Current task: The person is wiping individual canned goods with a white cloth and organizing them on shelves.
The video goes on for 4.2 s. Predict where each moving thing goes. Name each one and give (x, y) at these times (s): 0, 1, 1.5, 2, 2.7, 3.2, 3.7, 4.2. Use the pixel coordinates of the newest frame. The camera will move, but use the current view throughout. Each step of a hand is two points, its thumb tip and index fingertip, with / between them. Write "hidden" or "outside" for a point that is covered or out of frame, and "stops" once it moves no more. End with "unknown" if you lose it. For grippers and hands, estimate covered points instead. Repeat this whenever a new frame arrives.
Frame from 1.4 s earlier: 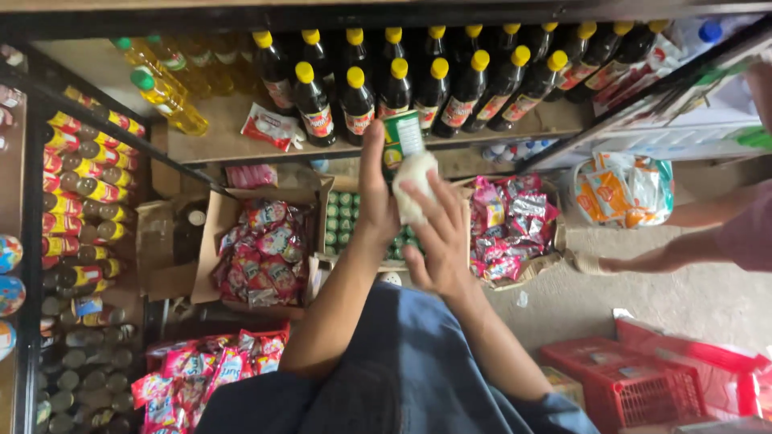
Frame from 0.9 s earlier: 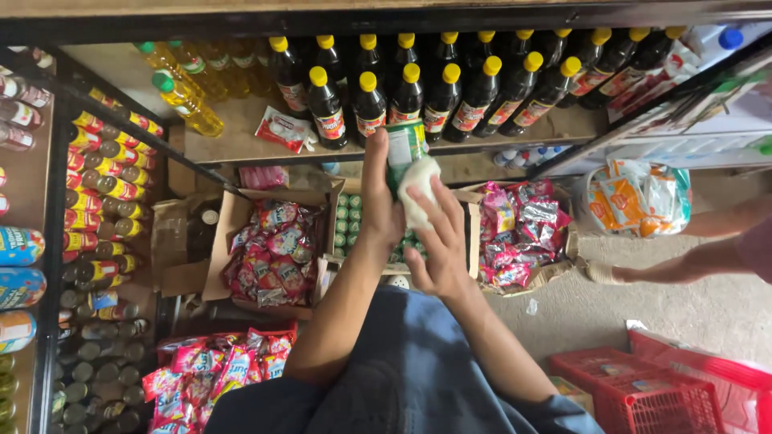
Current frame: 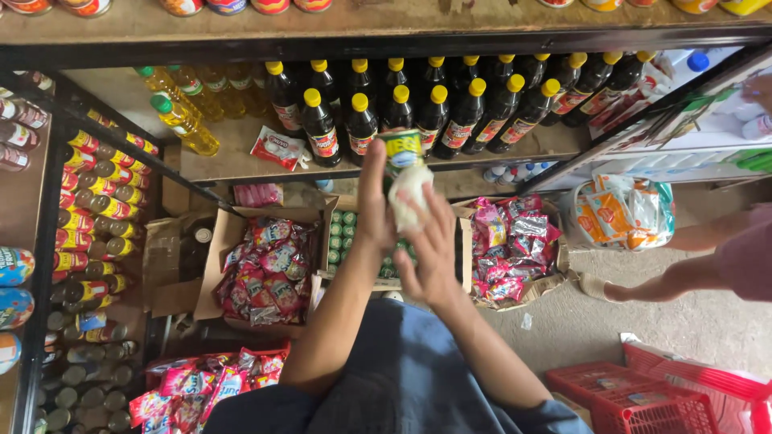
green can: (403, 157) (415, 179) (423, 192) (419, 185) (417, 182) (417, 180) (410, 177) (409, 171)
white cloth: (409, 195) (462, 153) (450, 165) (442, 148) (440, 155) (442, 151) (423, 163) (430, 150)
left hand: (380, 147)/(420, 153) (448, 205)/(416, 149) (444, 204)/(432, 162) (434, 195)/(426, 157) (427, 194)/(420, 156) (423, 189)/(424, 153) stops
right hand: (399, 254)/(391, 207) (447, 174)/(458, 157) (441, 178)/(427, 179) (439, 162)/(430, 154) (445, 169)/(427, 166) (451, 169)/(435, 173) (424, 174)/(412, 171) (431, 167)/(419, 164)

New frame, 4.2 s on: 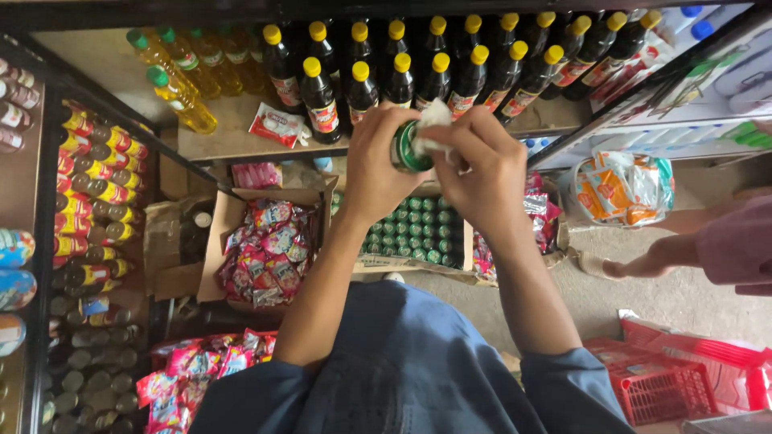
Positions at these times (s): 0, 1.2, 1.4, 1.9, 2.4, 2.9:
green can: (411, 147) (425, 161) (428, 158) (421, 152) (404, 141) (380, 127)
white cloth: (433, 124) (446, 128) (448, 126) (443, 121) (422, 138) (469, 102)
left hand: (424, 162)/(421, 122) (443, 168)/(434, 134) (441, 161)/(433, 133) (432, 164)/(428, 129) (422, 151)/(418, 122) (416, 141)/(391, 110)
right hand: (435, 142)/(421, 138) (438, 145)/(435, 129) (440, 143)/(438, 130) (435, 137)/(438, 126) (420, 142)/(425, 138) (460, 121)/(466, 105)

